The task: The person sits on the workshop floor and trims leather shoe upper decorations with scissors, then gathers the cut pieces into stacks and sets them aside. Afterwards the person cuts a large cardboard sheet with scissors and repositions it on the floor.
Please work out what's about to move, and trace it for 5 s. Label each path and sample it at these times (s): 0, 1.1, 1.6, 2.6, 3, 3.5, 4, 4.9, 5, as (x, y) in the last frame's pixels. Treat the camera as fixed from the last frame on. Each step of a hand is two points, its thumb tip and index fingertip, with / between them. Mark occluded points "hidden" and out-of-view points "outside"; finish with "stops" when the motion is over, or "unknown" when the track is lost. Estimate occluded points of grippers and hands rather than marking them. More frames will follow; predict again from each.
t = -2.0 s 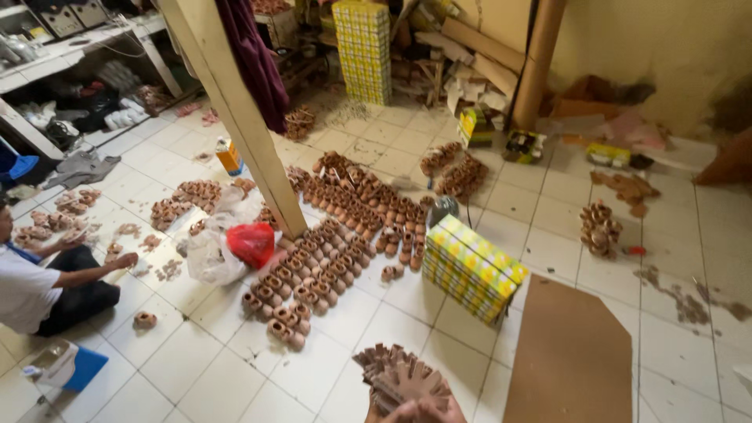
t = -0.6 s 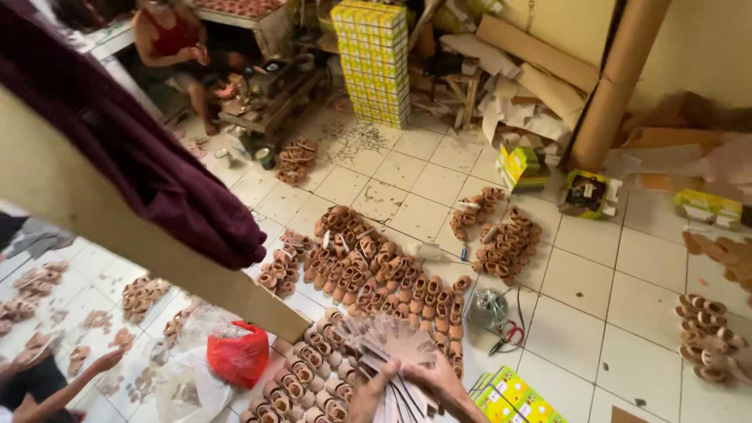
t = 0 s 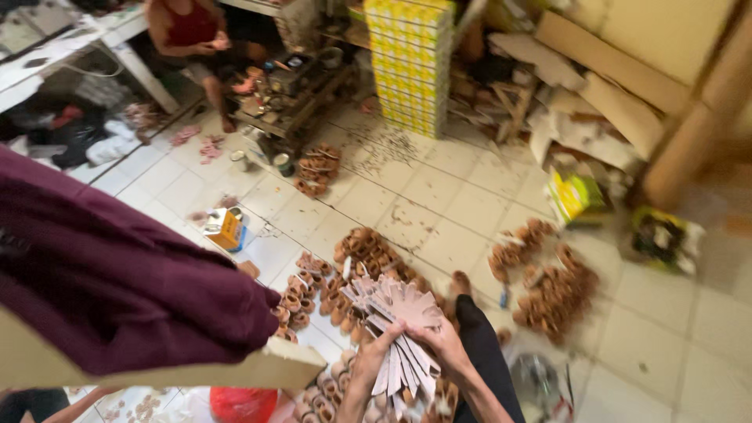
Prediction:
stack of pale pink leather cutouts: (396, 325) (338, 134) (289, 159) (261, 195) (262, 185) (262, 185) (262, 185) hidden hidden
left hand: (398, 323)/(393, 317) (336, 132)/(327, 146) (288, 158)/(285, 184) (270, 194)/(259, 205) (274, 190)/(270, 197) (284, 151)/(283, 155) (371, 150)/(369, 155) (509, 231)/(511, 239) (532, 252)/(534, 260)
right hand: (413, 326)/(408, 311) (348, 127)/(342, 123) (299, 155)/(291, 149) (270, 197)/(265, 194) (275, 190)/(273, 192) (284, 159)/(289, 166) (367, 151)/(372, 159) (500, 241)/(504, 250) (525, 254)/(529, 262)

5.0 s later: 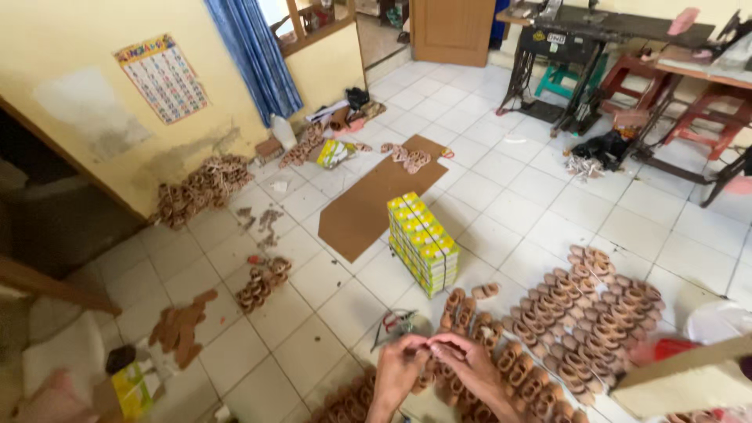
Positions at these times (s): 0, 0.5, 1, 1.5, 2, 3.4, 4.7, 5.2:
left hand: (425, 353)/(426, 344) (365, 270)/(369, 271) (324, 177)/(327, 178) (347, 134)/(348, 135) (336, 105)/(338, 107) (410, 48)/(411, 51) (431, 46)/(429, 52) (434, 65)/(432, 70)
right hand: (436, 350)/(429, 347) (368, 269)/(367, 267) (330, 181)/(331, 184) (351, 135)/(351, 140) (341, 111)/(341, 117) (407, 40)/(409, 45) (426, 53)/(428, 60) (430, 72)/(431, 79)

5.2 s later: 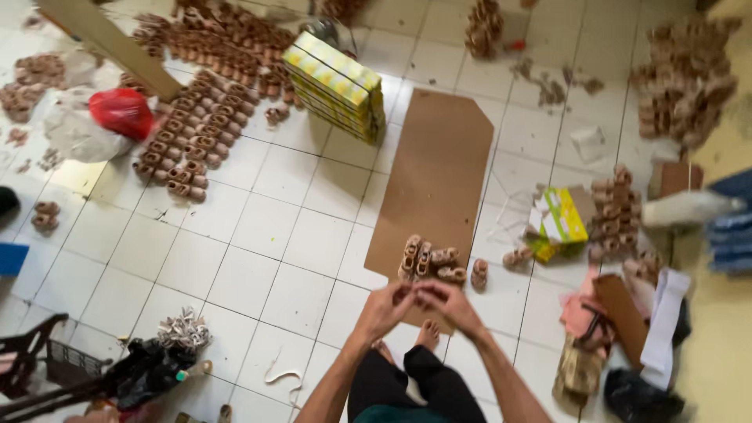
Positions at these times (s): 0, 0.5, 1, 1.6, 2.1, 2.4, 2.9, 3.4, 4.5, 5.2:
bunch of four small pink sandals: (416, 258) (416, 258) (417, 258) (426, 257) (438, 256) (438, 256) (437, 256) (444, 238) (509, 157) (520, 156)
bunch of three small pink sandals: (456, 268) (456, 268) (456, 268) (467, 265) (474, 259) (476, 260) (478, 261) (481, 243) (547, 162) (552, 158)
single small pink sandal: (517, 256) (517, 256) (517, 256) (517, 256) (517, 256) (517, 256) (517, 256) (517, 256) (517, 256) (503, 267)
left hand: (412, 296)/(413, 288) (410, 248)/(410, 242) (420, 262)/(419, 243) (437, 259)/(429, 248) (439, 261)/(439, 238) (438, 258)/(453, 250) (439, 255)/(454, 254) (447, 238)/(457, 236) (508, 160)/(515, 158) (500, 204)/(504, 199)
right hand: (422, 296)/(416, 290) (433, 245)/(437, 234) (432, 265)/(425, 236) (452, 262)/(439, 245) (468, 263)/(485, 245) (475, 265)/(481, 242) (478, 261)/(474, 250) (483, 243)/(478, 236) (552, 162)/(549, 154) (502, 265)/(500, 259)

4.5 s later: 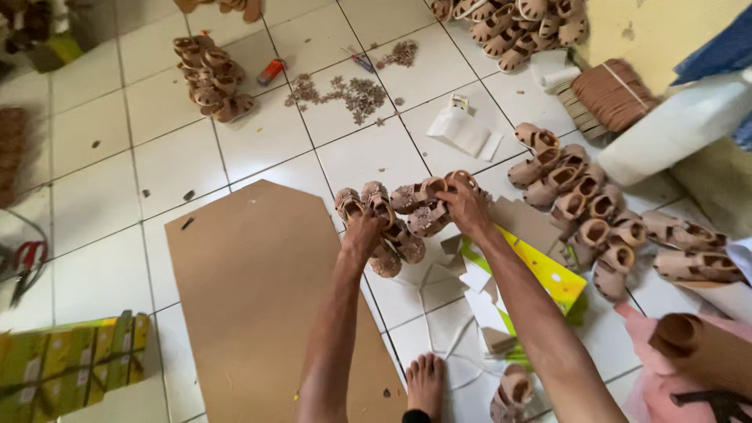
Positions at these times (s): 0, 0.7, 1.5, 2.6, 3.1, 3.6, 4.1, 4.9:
large brown cardboard sheet: (273, 329) (273, 329) (273, 329) (273, 329) (273, 329) (329, 404) outside hidden
bunch of four small pink sandals: (378, 227) (392, 220) stops
single small pink sandal: (512, 394) (506, 402) (455, 215) stops
left hand: (381, 229)/(388, 218) (423, 292)/(422, 279) (419, 274)/(409, 267) outside outside outside outside unknown
right hand: (442, 195)/(429, 186) (497, 380)/(486, 368) (453, 230)/(454, 192) (441, 397)/(444, 333) outside outside outside outside

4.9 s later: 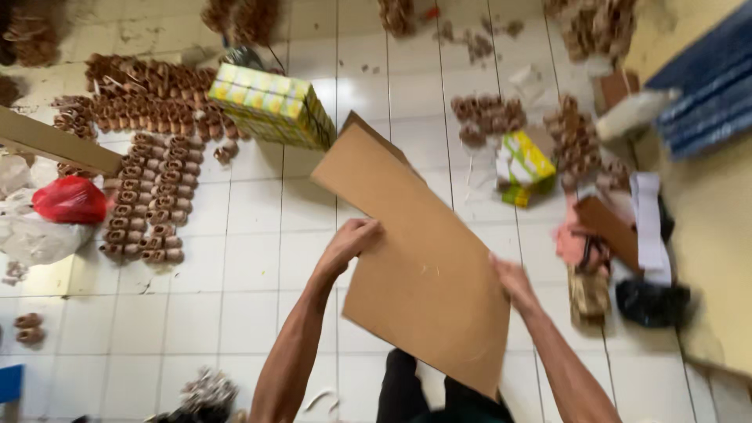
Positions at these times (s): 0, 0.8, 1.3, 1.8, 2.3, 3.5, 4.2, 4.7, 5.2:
large brown cardboard sheet: (423, 264) (328, 278) (346, 278) (343, 277) (340, 270) (370, 277) stops
scissors with red and yellow handles: hidden hidden (408, 229) (408, 229) (408, 229) (408, 229) (418, 227) (442, 198) (358, 279)
left hand: (378, 221)/(382, 233) (264, 319)/(275, 331) (379, 347)/(387, 359) (380, 336)/(376, 337) (385, 324)/(377, 332) (433, 301)/(422, 300) (383, 321)/(367, 324) (386, 356)/(368, 363) (351, 374)/(338, 393)
right hand: (496, 253)/(489, 262) (364, 196)/(363, 191) (410, 269)/(415, 249) (402, 246)/(399, 228) (386, 222)/(385, 201) (425, 276)/(409, 256) (416, 224)/(411, 219) (432, 204)/(436, 197) (364, 277)/(366, 272)

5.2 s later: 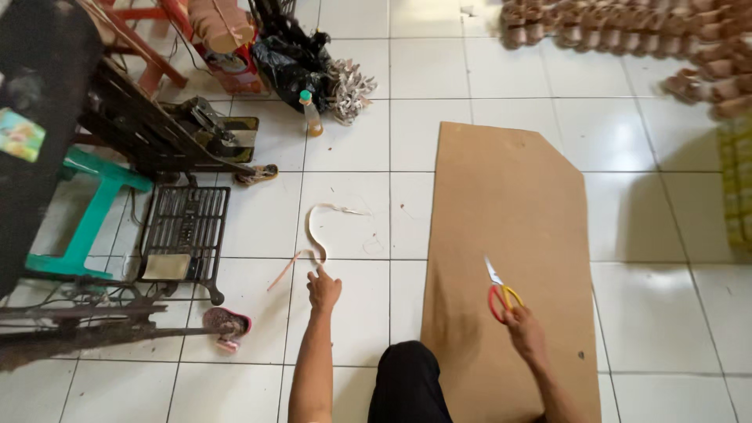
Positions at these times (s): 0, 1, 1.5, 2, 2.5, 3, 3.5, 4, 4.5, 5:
large brown cardboard sheet: (511, 294) (511, 294) (511, 294) (511, 294) (511, 294) (511, 294) (511, 294) (501, 349) (519, 362) (511, 375)
scissors with red and yellow handles: (502, 294) (476, 280) stops
curled white and pink scrap strip: (314, 233) (317, 221) (370, 218) (400, 282) outside outside hidden hidden hidden hidden
left hand: (342, 277)/(317, 258) (338, 251)/(329, 244) (363, 229)/(354, 207) (391, 297)/(393, 283) (379, 315)/(384, 307) (434, 316)/(435, 310) (435, 377)/(439, 363) (396, 353)/(393, 344) (415, 348)/(401, 347) (425, 373)/(419, 379)
right hand: (501, 304)/(505, 306) (383, 241)/(391, 222) (386, 256)/(391, 208) (404, 284)/(400, 274) outside outside outside outside outside outside

